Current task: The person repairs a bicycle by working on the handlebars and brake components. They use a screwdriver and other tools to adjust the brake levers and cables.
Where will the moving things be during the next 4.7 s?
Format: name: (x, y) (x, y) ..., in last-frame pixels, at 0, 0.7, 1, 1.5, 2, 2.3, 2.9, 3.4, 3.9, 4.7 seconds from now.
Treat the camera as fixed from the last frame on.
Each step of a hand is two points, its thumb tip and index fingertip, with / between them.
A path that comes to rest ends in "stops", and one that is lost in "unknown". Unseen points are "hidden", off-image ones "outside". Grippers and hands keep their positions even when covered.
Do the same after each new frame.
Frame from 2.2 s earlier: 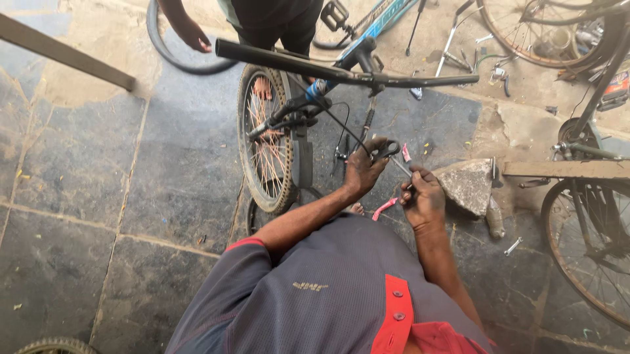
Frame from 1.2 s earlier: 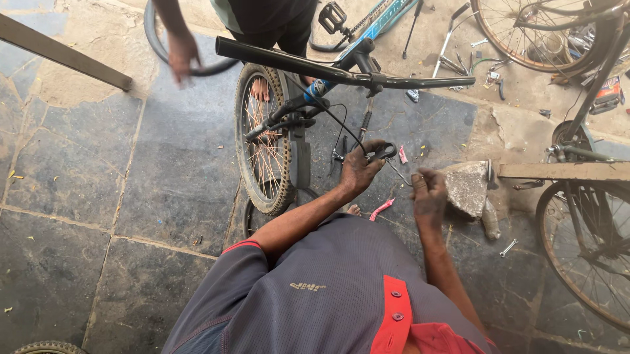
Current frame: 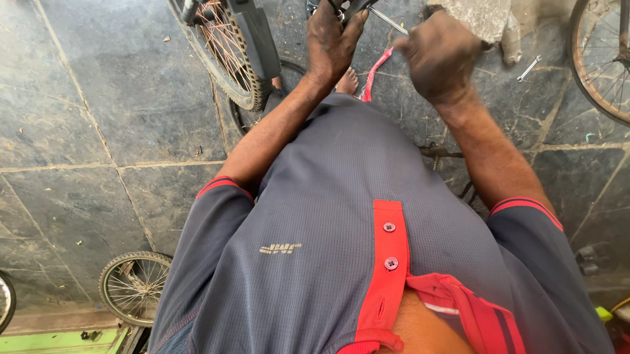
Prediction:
black brake lever with cable: (354, 7) (366, 6) (364, 6) (364, 4) (357, 3) (353, 2) (365, 5) (376, 7) outside (383, 4)
metal hex key: (390, 22) (395, 26) (392, 25) (388, 24) (391, 21) (389, 20) (394, 11) (399, 28) (392, 33) (395, 41)
left hand: (362, 9)/outside (372, 22)/outside (370, 18)/outside (368, 17)/(353, 3) (363, 7)/outside (364, 5)/outside (364, 4)/(359, 7) (377, 15)/(372, 0) (376, 10)/outside (383, 18)/outside
right hand: (399, 33)/(419, 27) (398, 38)/(412, 26) (397, 33)/(402, 33) (408, 34)/(394, 50) (395, 39)/(399, 40) (405, 35)/(409, 32) (408, 28)/(415, 22) (412, 37)/(409, 36) (424, 43)/(394, 36) (411, 50)/(386, 45)

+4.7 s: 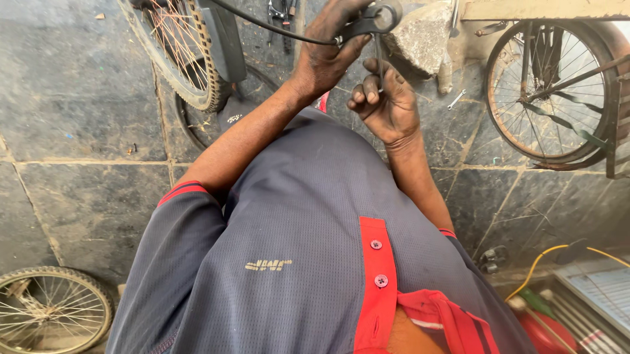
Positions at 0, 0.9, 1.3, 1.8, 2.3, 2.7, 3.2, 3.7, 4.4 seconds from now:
black brake lever with cable: (370, 23) (376, 29) (383, 43) (377, 37) (369, 43) (380, 36) (377, 39) (376, 30) (353, 31)
metal hex key: (379, 61) (392, 72) (395, 67) (387, 65) (385, 66) (384, 76) (390, 62) (388, 65) (373, 96)
left hand: (367, 36)/(367, 1) (374, 51)/(376, 9) (376, 60)/(382, 26) (364, 48)/(375, 18) (372, 50)/(373, 19) (373, 48)/(380, 17) (377, 48)/(376, 18) (374, 45)/(369, 14) (348, 45)/(349, 17)
right hand: (393, 72)/(369, 63) (394, 57)/(383, 49) (394, 65)/(401, 55) (388, 67)/(377, 68) (375, 61)/(377, 54) (392, 77)/(374, 72) (390, 58)/(380, 58) (391, 63)/(377, 59) (360, 59)/(355, 56)

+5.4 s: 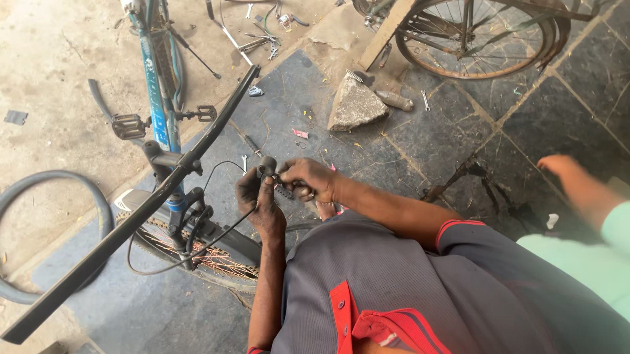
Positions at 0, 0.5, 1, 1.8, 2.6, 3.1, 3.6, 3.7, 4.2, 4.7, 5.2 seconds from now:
black brake lever with cable: (267, 171) (273, 172) (270, 172) (269, 169) (263, 163) (258, 162) (256, 164) (256, 163) (254, 158) (249, 157) (260, 143)
metal hex key: (283, 179) (288, 179) (283, 180) (284, 179) (279, 171) (280, 173) (282, 172) (283, 173) (281, 167) (288, 153) (295, 141)
left hand: (266, 179)/(256, 172) (272, 181)/(260, 173) (269, 181)/(261, 173) (267, 178)/(258, 169) (261, 172)/(253, 165) (257, 172)/(251, 164) (254, 173)/(248, 166) (255, 172)/(246, 165) (251, 168)/(244, 161) (250, 165)/(243, 157) (256, 145)/(252, 139)
right hand: (280, 178)/(278, 181) (290, 179)/(284, 182) (280, 177)/(275, 180) (284, 172)/(281, 183) (287, 191)/(288, 172) (292, 180)/(286, 180) (299, 168)/(285, 179) (298, 169)/(284, 177) (289, 191)/(302, 169) (294, 168)/(300, 165) (312, 138)/(310, 154)

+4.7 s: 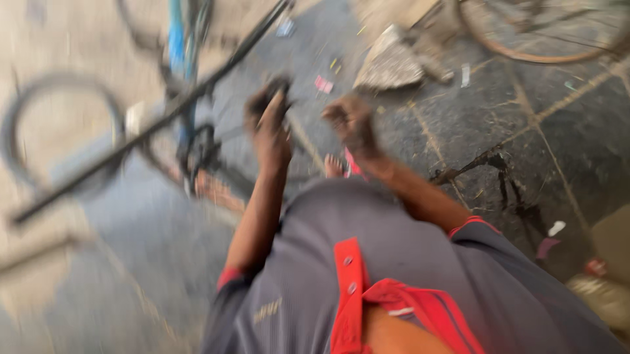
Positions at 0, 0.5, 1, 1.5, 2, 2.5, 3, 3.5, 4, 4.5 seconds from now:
black brake lever with cable: (277, 91) (275, 88) (292, 86) (331, 66) (339, 45) (346, 26) (346, 32) (334, 31) (314, 62) (243, 29)
metal hex key: (320, 96) (329, 84) (309, 107) hidden hidden hidden hidden hidden hidden hidden
left hand: (277, 100)/(270, 90) (285, 81)/(281, 74) (294, 80)/(309, 62) (334, 90)/(324, 66) (348, 102)/(356, 95) (277, 102)/(251, 89) (275, 93)/(263, 88) (279, 101)/(261, 92) (270, 73)/(271, 75) unknown
right hand: (324, 113)/(330, 112) (349, 84)/(342, 102) (307, 119)/(313, 116) (330, 56)/(325, 56) (332, 53)/(334, 55) (331, 50)/(337, 52) (330, 56)/(338, 59) (320, 58)/(328, 53) (297, 64)/(307, 71) unknown

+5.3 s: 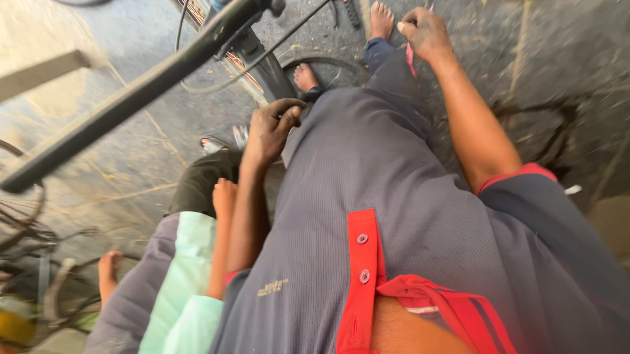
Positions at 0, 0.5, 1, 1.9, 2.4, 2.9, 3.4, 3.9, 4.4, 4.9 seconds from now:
brake lever with handlebar grip: (346, 10) (346, 10) (346, 10) (346, 10) (337, 28) (329, 43) (327, 82) (320, 149) (299, 160) (273, 161)
left hand: (302, 111)/(305, 105) (316, 57)/(329, 56) (336, 61)/(328, 56) unknown
right hand: (403, 25)/(408, 22) (319, 84)/(319, 74) (359, 97)/(364, 99) (376, 68)/(371, 75) (375, 54)/(367, 61) (374, 56)/(369, 62) (348, 110)/(348, 116) (389, 180)/(387, 180) (388, 180)/(383, 176) (373, 179)/(368, 174)

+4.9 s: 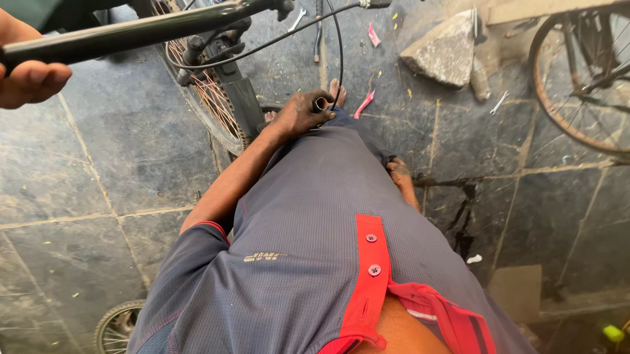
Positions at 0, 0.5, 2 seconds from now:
brake lever with handlebar grip: (320, 104) (276, 116) (309, 161)
left hand: (333, 116)/(330, 100) (300, 119)/(292, 105) (309, 138)/(307, 136)
right hand: (384, 163)/(380, 158) (390, 163)/(388, 162) (432, 26)/(438, 25)

